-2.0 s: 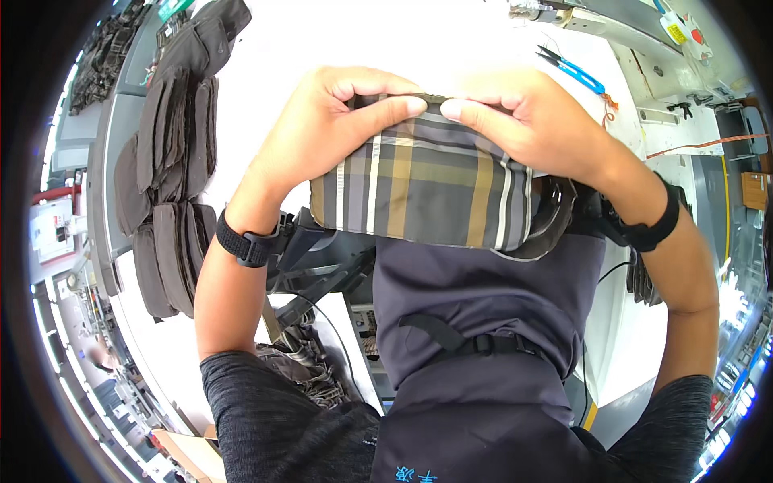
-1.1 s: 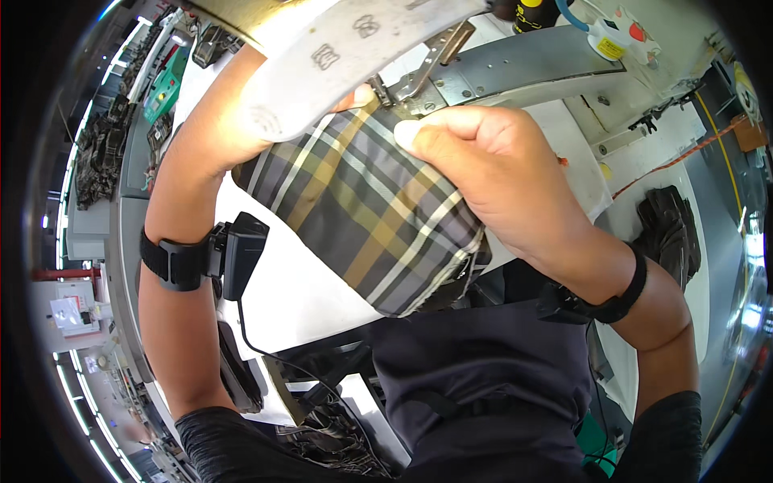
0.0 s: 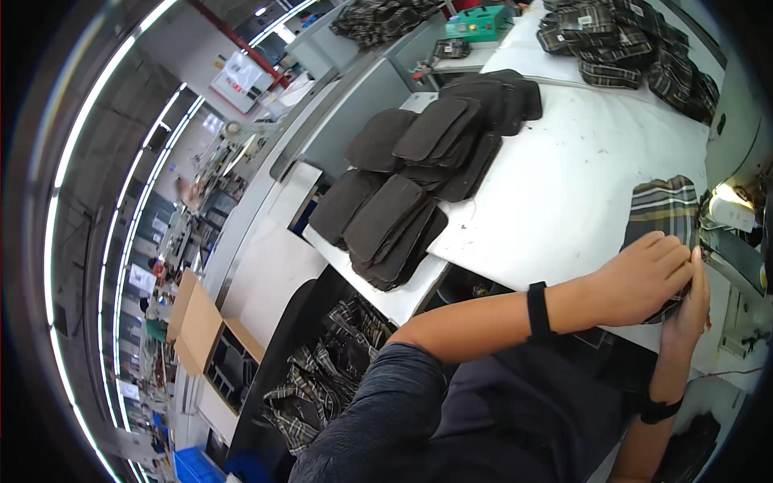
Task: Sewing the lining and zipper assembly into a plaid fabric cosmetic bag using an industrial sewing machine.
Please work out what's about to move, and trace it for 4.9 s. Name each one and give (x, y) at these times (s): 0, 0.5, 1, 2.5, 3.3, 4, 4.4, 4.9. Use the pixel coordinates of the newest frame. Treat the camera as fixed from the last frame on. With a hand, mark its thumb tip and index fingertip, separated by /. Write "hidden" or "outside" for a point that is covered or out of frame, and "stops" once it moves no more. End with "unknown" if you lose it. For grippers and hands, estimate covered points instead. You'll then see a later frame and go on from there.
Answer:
plaid fabric zipper bag: (662, 223) (660, 229) (665, 248) (662, 243) (658, 257) (656, 250) (657, 262) (666, 246)
left hand: (668, 299)/(685, 270) (667, 279)/(689, 260) (651, 284)/(672, 277) (660, 232)/(674, 223) (660, 224)/(679, 221) (668, 220)/(679, 222) (675, 228)/(682, 222) (679, 242)/(682, 230)
right hand: (697, 252)/(687, 243) (675, 275)/(673, 253) (659, 297)/(666, 271) (654, 273)/(664, 251) (674, 256)/(670, 238) (672, 251)/(671, 236) (678, 247)/(674, 239) (679, 258)/(679, 244)

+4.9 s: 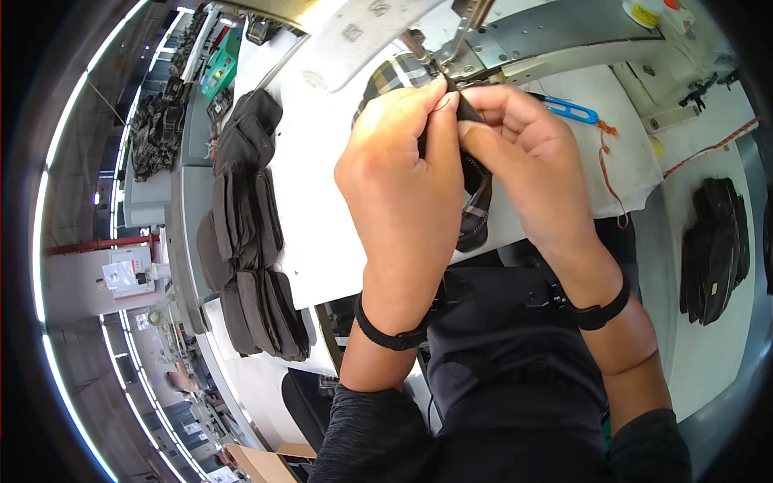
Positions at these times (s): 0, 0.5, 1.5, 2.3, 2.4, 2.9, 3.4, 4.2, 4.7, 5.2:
plaid fabric zipper bag: (429, 133) (429, 128) (434, 164) (442, 157) (446, 149) (405, 123) (453, 147) (417, 137) (418, 146) (424, 140)
left hand: (442, 107)/(435, 90) (450, 158)/(449, 132) (389, 140)/(406, 118) (411, 149)/(415, 131) (436, 163)/(432, 138) (463, 164)/(463, 138) (437, 115)/(436, 92) (418, 118)/(415, 93) (402, 123)/(428, 100) (408, 105)/(422, 82)
right hand: (465, 122)/(452, 106) (491, 183)/(473, 140) (474, 178)/(457, 143) (475, 184)/(457, 144) (478, 184)/(457, 145) (487, 170)/(463, 136) (460, 133)/(444, 98) (469, 187)/(458, 152) (456, 145)/(447, 111) (451, 117)/(447, 115)

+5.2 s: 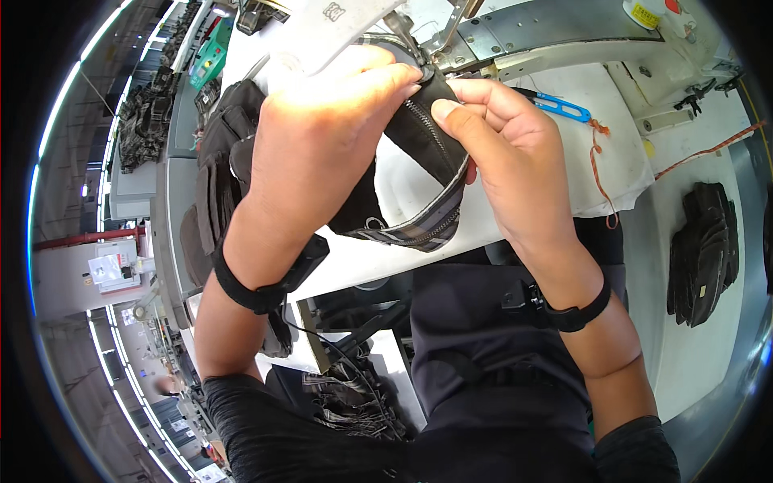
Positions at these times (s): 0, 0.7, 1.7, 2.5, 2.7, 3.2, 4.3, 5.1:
plaid fabric zipper bag: (411, 133) (379, 110) (402, 145) (397, 106) (402, 86) (396, 87) (401, 110) (392, 121)
left hand: (396, 96)/(411, 72) (433, 98)/(422, 78) (471, 228)/(476, 200) (450, 157)/(448, 123) (440, 128)/(440, 101) (425, 141)/(430, 110) (355, 87)/(383, 67) (361, 108)/(410, 85)
right hand: (440, 110)/(436, 107) (440, 108)/(427, 103) (491, 220)/(473, 182) (466, 151)/(445, 121) (460, 126)/(436, 102) (455, 140)/(454, 123) (444, 150)/(449, 115) (427, 129)/(427, 113)

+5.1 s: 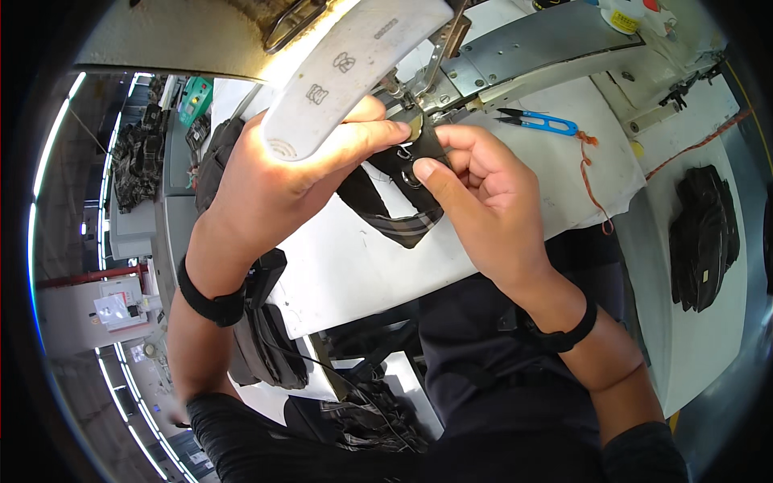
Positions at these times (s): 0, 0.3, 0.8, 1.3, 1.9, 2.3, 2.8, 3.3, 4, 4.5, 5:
plaid fabric zipper bag: (386, 163) (389, 163) (403, 183) (414, 197) (392, 179) (394, 131) (367, 123) (392, 141) (403, 147) (387, 154) (392, 201)
left hand: (354, 152)/(400, 127) (370, 141)/(398, 117) (387, 139)/(398, 115) (398, 141)/(399, 121) (392, 138)/(388, 117) (412, 162)/(418, 133) (425, 153)/(422, 128) (421, 188)/(430, 161) (403, 136)/(409, 118) (364, 141)/(390, 119) (369, 140)/(399, 118)
right hand: (421, 166)/(419, 150) (422, 154)/(424, 137) (414, 151)/(426, 145) (426, 155)/(421, 137) (443, 188)/(431, 152) (437, 189)/(425, 152) (444, 174)/(417, 138) (452, 197)/(440, 168) (429, 141)/(424, 132) (408, 157)/(431, 143) (419, 148)/(423, 146)

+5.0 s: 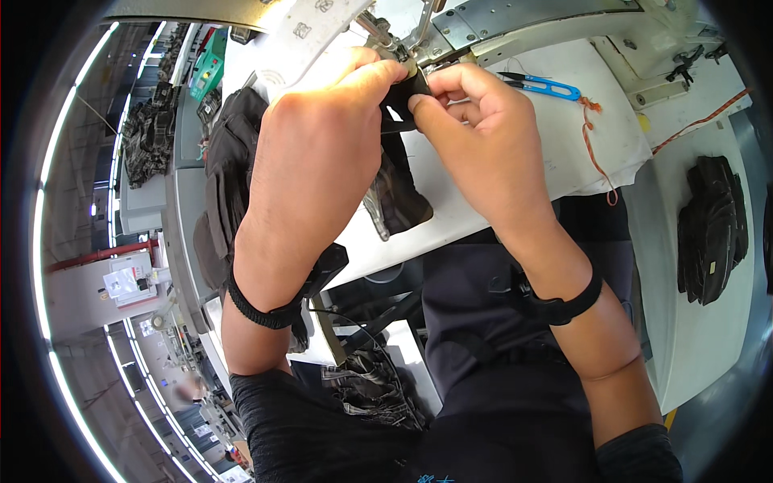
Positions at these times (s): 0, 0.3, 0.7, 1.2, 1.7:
plaid fabric zipper bag: (389, 151) (403, 166) (427, 169) (446, 137) (399, 147)
left hand: (366, 92)/(395, 72) (378, 90)/(399, 68) (408, 93)/(399, 70) (428, 113)/(416, 82) (384, 187)/(339, 153)
right hand: (416, 102)/(421, 101) (415, 99)/(419, 102) (424, 98)/(421, 100) (436, 87)/(423, 99) (428, 140)/(414, 118)

